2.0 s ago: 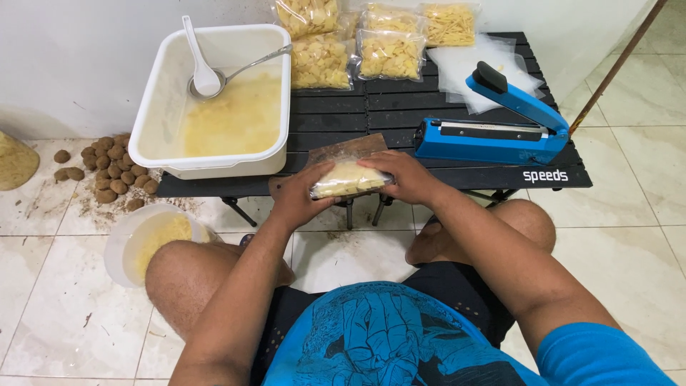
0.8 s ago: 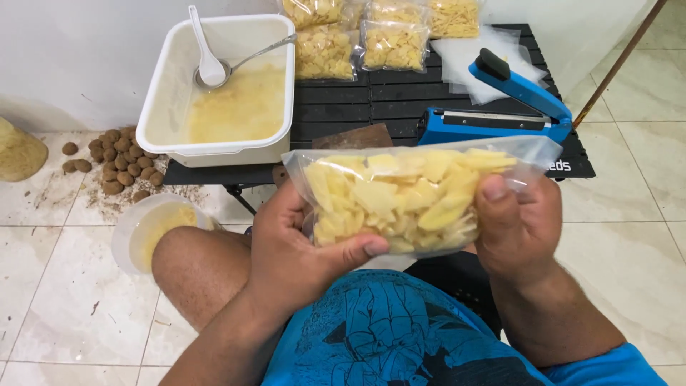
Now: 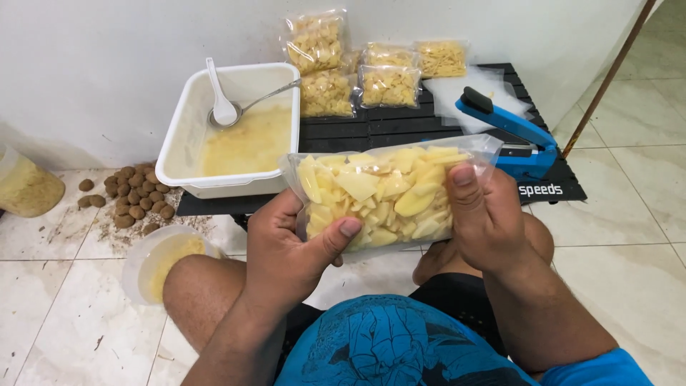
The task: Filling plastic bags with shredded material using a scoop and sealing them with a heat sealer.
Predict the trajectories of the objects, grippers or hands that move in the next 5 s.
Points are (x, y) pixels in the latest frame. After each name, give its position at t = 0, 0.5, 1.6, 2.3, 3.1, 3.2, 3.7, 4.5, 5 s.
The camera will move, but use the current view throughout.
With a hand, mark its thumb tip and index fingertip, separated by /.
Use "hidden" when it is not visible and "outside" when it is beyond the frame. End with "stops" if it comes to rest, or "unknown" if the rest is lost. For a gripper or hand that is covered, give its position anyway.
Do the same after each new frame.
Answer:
clear bag of yellow slices: (384, 196) (384, 198) (384, 207) (368, 191) (394, 101) (393, 101) (384, 96) (385, 94) (391, 91)
left hand: (351, 226)/(345, 199) (349, 225)/(341, 196) (301, 208)/(311, 234) (301, 187)/(306, 200) (367, 96)/(362, 106) (366, 95)/(364, 105) (364, 93)/(367, 99) (370, 93)/(360, 89) (384, 97)/(398, 77)
right hand: (461, 173)/(427, 188) (444, 195)/(424, 180) (489, 174)/(457, 178) (441, 154)/(423, 171) (427, 91)/(425, 100) (427, 95)/(423, 100) (415, 92)/(411, 94) (415, 87)/(414, 87) (416, 86)/(413, 86)

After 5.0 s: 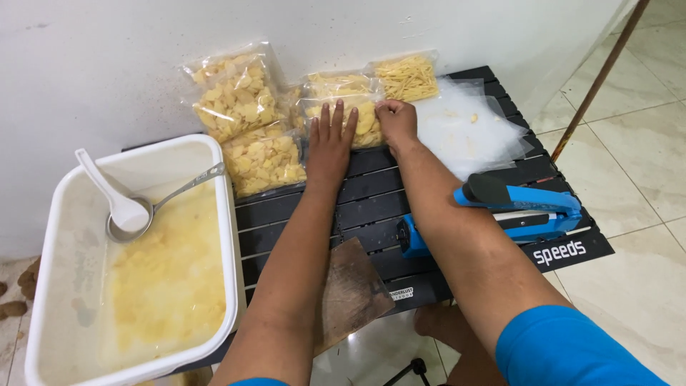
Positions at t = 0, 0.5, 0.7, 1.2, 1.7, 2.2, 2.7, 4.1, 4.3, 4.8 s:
left hand: (342, 134)/(355, 107) (361, 147)/(361, 107) (362, 151)/(373, 116) (358, 150)/(372, 119) (358, 147)/(374, 116) (358, 146)/(365, 113) (337, 144)/(348, 113) (299, 363)/(294, 330) (300, 363)/(300, 335) (303, 354)/(313, 339)
right hand: (380, 107)/(376, 106) (380, 106)/(375, 107) (380, 105)/(375, 106) (379, 106)/(376, 106) (380, 106)/(376, 105) (363, 100)/(375, 75) (304, 162)/(296, 133) (419, 269)/(417, 290) (405, 286)/(402, 289) (406, 162)/(413, 159)

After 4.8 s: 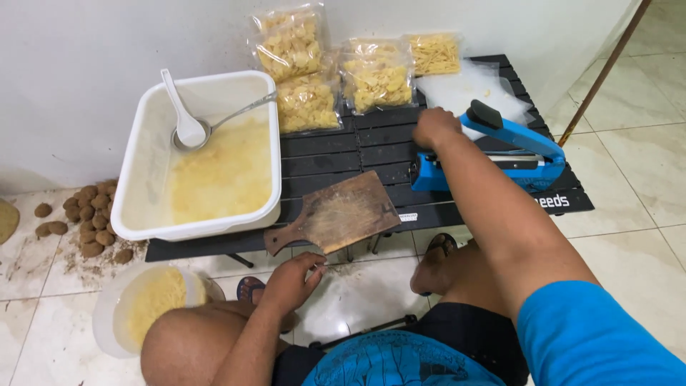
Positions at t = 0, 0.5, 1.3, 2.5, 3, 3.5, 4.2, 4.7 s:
clear plastic bag: (463, 105) (446, 125) (383, 249) (345, 267) (331, 304) (321, 257) (330, 265) (339, 268)
left hand: (317, 270)/(326, 262) (324, 273)/(325, 266) (344, 260)/(323, 225) (340, 294)/(327, 301) (325, 281)/(319, 286) (333, 281)/(335, 278) (342, 284)/(346, 279) (257, 270)/(263, 245)
right hand: (421, 130)/(428, 130) (404, 128)/(395, 122) (393, 195)/(393, 198) (350, 278)/(359, 293) (341, 326)/(337, 322) (348, 338)/(350, 312) (366, 343)/(364, 298) (380, 352)/(327, 312)

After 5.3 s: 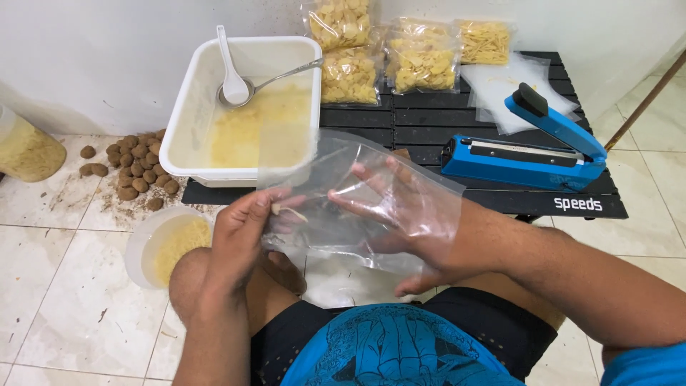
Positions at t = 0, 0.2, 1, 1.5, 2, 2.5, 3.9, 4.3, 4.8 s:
clear plastic bag: (357, 200) (325, 170) (254, 209) (265, 167) (261, 169) (252, 174) (312, 225) (313, 216) (288, 225)
left hand: (267, 200)/(287, 192) (238, 176)/(254, 163) (214, 183)/(218, 172) (204, 184)/(212, 174) (196, 187)/(203, 177) (208, 184)/(217, 177) (281, 210)/(288, 203) (283, 214)/(289, 205) (272, 281)/(260, 169)
right hand: (401, 296)/(375, 254) (372, 264)/(354, 226) (315, 241)/(259, 203) (329, 155)/(319, 142) (314, 151)/(303, 138) (287, 160)/(271, 135) (333, 260)/(304, 237) (338, 275)/(316, 253) (338, 277)/(334, 248)

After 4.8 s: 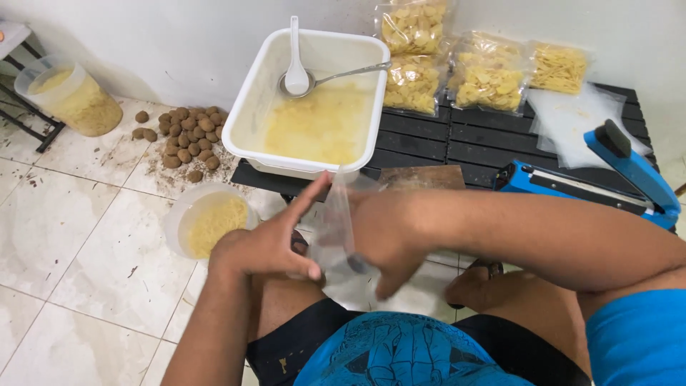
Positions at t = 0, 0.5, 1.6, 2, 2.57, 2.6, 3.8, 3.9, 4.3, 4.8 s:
clear plastic bag: (343, 231) (323, 260) (187, 142) (183, 91) (175, 81) (173, 79) (167, 83) stops
white plastic scoop: (296, 68) (296, 68) (296, 68) (290, 53) (290, 52) (292, 54) (296, 89) (294, 89) (291, 91) (284, 131)
left hand: (322, 285)/(323, 168) (329, 290)/(341, 229) (158, 150)/(162, 100) (168, 69)/(176, 61) (157, 65)/(161, 53) (156, 64)/(158, 52) (145, 74)/(155, 53) (145, 70)/(155, 50) (143, 73)/(157, 53) (137, 71)/(153, 52)
right hand: (386, 294)/(383, 262) (367, 298)/(322, 248) (334, 75)/(334, 74) (291, 57)/(290, 57) (304, 37)/(304, 33) (308, 38)/(308, 35) (314, 84)/(315, 87) (311, 84)/(310, 87) (309, 84)/(304, 85) (300, 121)/(299, 126)

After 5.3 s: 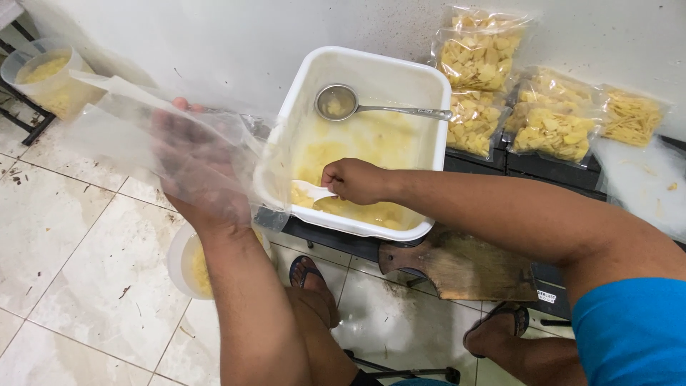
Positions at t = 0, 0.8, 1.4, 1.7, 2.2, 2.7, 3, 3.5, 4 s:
clear plastic bag: (180, 147) (176, 149) (177, 148) (185, 147) (269, 137) (288, 145) (297, 139) (297, 150) (320, 148)
white plastic scoop: (312, 192) (309, 191) (316, 191) (339, 163) (400, 29) (328, 69) (338, 63) (334, 53) (335, 101)
left hand: (145, 140)/(164, 104) (142, 137)/(160, 108) (147, 142)/(157, 113) (174, 130)/(180, 113) (258, 134)/(241, 106) (271, 132)/(261, 110) (271, 131)/(270, 109) (275, 127)/(282, 107) (301, 134)/(310, 117)
right hand: (333, 188)/(330, 192) (337, 187)/(331, 191) (345, 186)/(341, 190) (372, 157)/(365, 157) (457, 24)/(446, 29) (381, 45)/(374, 55) (393, 38)/(383, 42) (383, 25)/(371, 14) (371, 113)/(360, 106)

